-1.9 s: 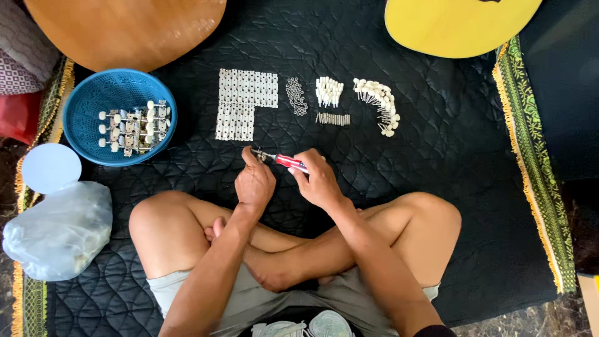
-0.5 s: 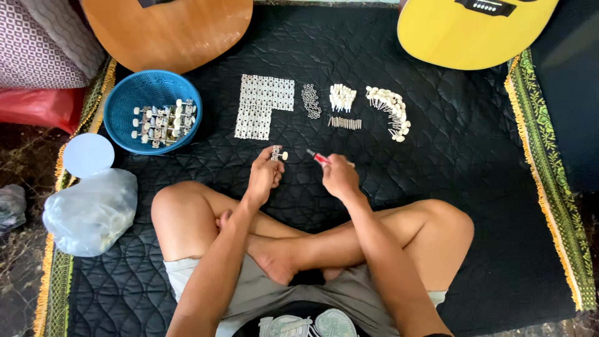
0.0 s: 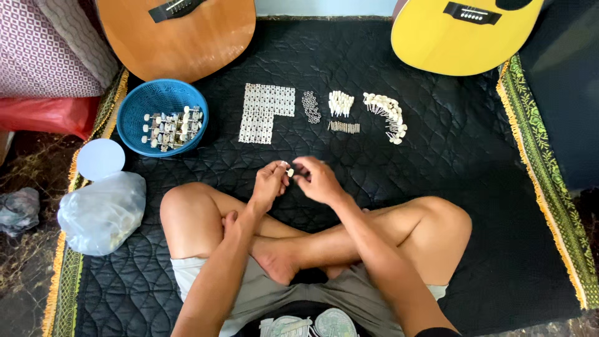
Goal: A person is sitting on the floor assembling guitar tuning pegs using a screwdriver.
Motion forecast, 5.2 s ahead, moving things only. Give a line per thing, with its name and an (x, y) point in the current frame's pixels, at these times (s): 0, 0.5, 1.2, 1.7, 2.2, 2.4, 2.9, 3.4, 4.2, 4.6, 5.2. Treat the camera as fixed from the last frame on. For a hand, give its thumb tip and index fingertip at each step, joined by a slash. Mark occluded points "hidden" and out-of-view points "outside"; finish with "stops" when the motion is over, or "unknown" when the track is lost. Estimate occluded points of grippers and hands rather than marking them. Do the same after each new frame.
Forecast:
metal tuner plate assembly: (284, 172) (281, 176) (282, 168) (283, 167) (287, 163) (287, 159) (287, 159) (288, 157) (283, 159) stops
tuning key with white knob: hidden hidden hidden hidden (396, 139) (371, 124) (302, 157) (300, 159) (293, 162) stops
left hand: (282, 164)/(289, 166) (278, 166)/(284, 167) (283, 162)/(284, 154) (284, 163)/(281, 152) (291, 163)/(287, 155) (290, 160)/(293, 154) (291, 166)/(292, 156) (291, 166)/(293, 154) (280, 159)/(286, 160) stops
right hand: (296, 178)/(293, 160) (286, 174)/(288, 176) (371, 126)/(371, 119) (396, 145)/(396, 143) (398, 142)/(397, 139) (373, 128)/(374, 124) (301, 158)/(300, 155) (302, 159)/(299, 160) (295, 163)/(291, 160) (294, 166)/(291, 160) (292, 163)/(290, 173)

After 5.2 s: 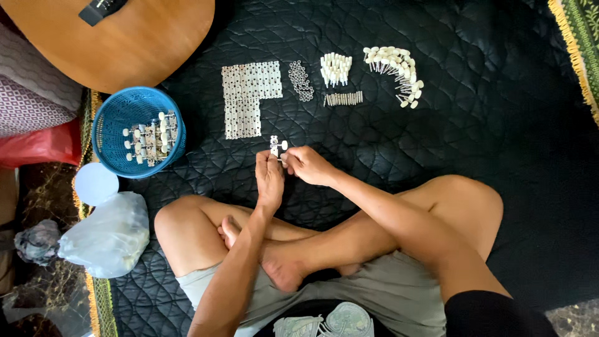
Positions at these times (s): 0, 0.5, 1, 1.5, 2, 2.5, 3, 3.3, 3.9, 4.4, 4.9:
metal tuner plate assembly: (274, 154) (278, 146) (284, 145) (284, 141) (284, 139) (291, 140) (290, 139) (290, 140) (293, 147) (292, 148) (291, 143)
tuning key with white knob: (283, 159) (286, 147) (290, 143) (291, 140) (291, 137) (298, 140) (298, 140) (297, 139) (301, 145) (299, 147) (298, 141)
left hand: (272, 157)/(279, 156) (282, 155)/(284, 151) (288, 150)/(288, 146) (287, 146)/(286, 142) (288, 144)/(286, 137) (295, 146)/(289, 139) (295, 146)/(288, 138) (294, 144)/(289, 138) (299, 151)/(299, 144) (299, 153)/(298, 147) (295, 147)/(294, 141)
right hand: (284, 157)/(284, 168) (298, 136)/(305, 141) (317, 103)/(313, 95) (324, 101)/(324, 89) (316, 102)/(316, 100) (297, 138)/(294, 130) (294, 140)/(289, 136) (295, 139)/(290, 133) (296, 150)/(291, 143) (312, 119)/(308, 115) (312, 99)/(314, 100)

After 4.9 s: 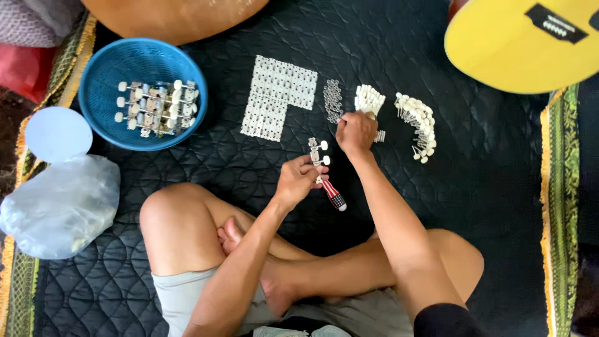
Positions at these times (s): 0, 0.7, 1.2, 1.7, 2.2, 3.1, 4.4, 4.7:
metal tuner plate assembly: (316, 160) (321, 163) (324, 173) (328, 174) (328, 175) (327, 172) (324, 175) (312, 163)
tuning key with white knob: (324, 161) (329, 163) (332, 173) hidden hidden hidden hidden (320, 163)
small metal gear: hidden (352, 141) (330, 175) (327, 174) (326, 174) (326, 173) (326, 175) (312, 164)
left hand: (322, 167)/(317, 158) (326, 170)/(323, 158) (326, 180)/(325, 169) (328, 182)/(330, 170) (329, 184)/(329, 169) (329, 184)/(329, 171) (325, 184)/(325, 172) (316, 172)/(314, 162)
right hand: (341, 121)/(342, 122) (351, 141)/(355, 140) (333, 175)/(334, 173) (331, 175)/(331, 173) (330, 174)/(331, 172) (331, 176)/(330, 172) (329, 176)/(329, 171) (352, 164)/(350, 158)

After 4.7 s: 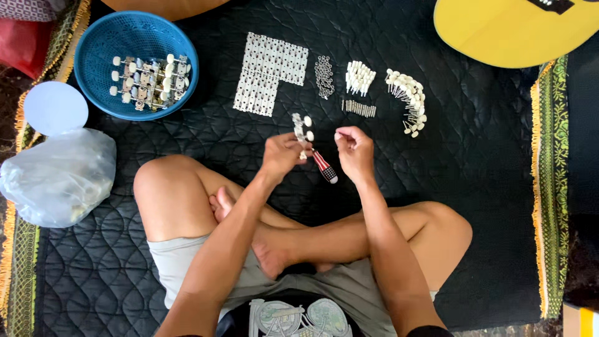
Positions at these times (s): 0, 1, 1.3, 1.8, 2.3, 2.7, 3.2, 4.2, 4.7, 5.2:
stars-and-stripes screwdriver: (322, 164) (337, 135) (326, 139) (321, 140) (322, 141) (320, 144) stops
metal tuner plate assembly: (300, 136) (295, 133) (295, 133) (296, 134) (297, 133) (292, 130) (293, 129) stops
left hand: (304, 144)/(303, 136) (299, 139)/(295, 133) (299, 140)/(294, 133) (301, 140)/(295, 133) (300, 140)/(294, 131) (293, 139)/(286, 123) (290, 139)/(284, 119) (290, 138)/(285, 115) (288, 136)/(280, 113) (287, 133)/(281, 111)
right hand: (339, 136)/(338, 131) (340, 141)/(340, 128) (335, 147)/(328, 134) (329, 148)/(324, 136) (329, 148)/(323, 137) (326, 152)/(322, 139) (324, 147)/(323, 139) (317, 158)/(327, 146) (326, 148)/(325, 144) (334, 144)/(326, 142)

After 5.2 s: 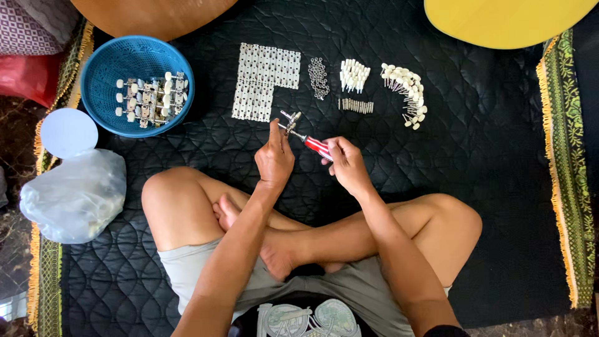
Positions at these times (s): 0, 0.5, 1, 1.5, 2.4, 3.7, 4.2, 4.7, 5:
right hand: (331, 143)/(323, 142) (320, 153)/(327, 141) (327, 147)/(325, 144) (326, 144)/(323, 145) (327, 146)/(331, 140) (326, 145)/(323, 146) (323, 150)/(330, 139) (329, 143)/(327, 140) (325, 146)/(328, 140)

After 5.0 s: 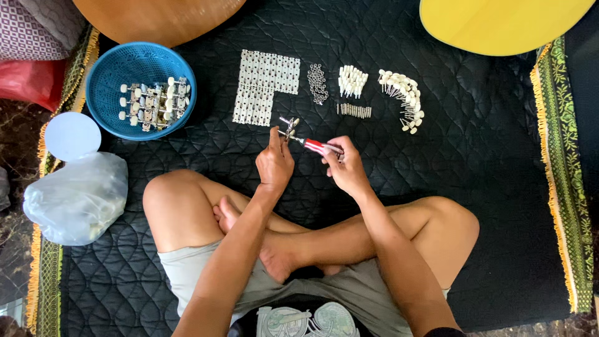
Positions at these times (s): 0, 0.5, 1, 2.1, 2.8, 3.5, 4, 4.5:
stars-and-stripes screwdriver: (316, 147) (316, 149) (317, 150) (317, 148) (317, 151) (317, 152) (315, 156) (321, 158)
left hand: (283, 143)/(276, 123) (285, 144)/(276, 125) (285, 145)/(277, 125) (286, 145)/(278, 127) (286, 147)/(278, 127) (288, 146)/(280, 127) (290, 144)/(281, 129) (295, 141)/(291, 132)
right hand: (325, 149)/(327, 144) (326, 149)/(324, 148) (325, 149)/(325, 150) (321, 152)/(324, 144) (321, 156)/(325, 151) (322, 154)/(324, 152) (326, 144)/(318, 162) (323, 166)/(328, 160)

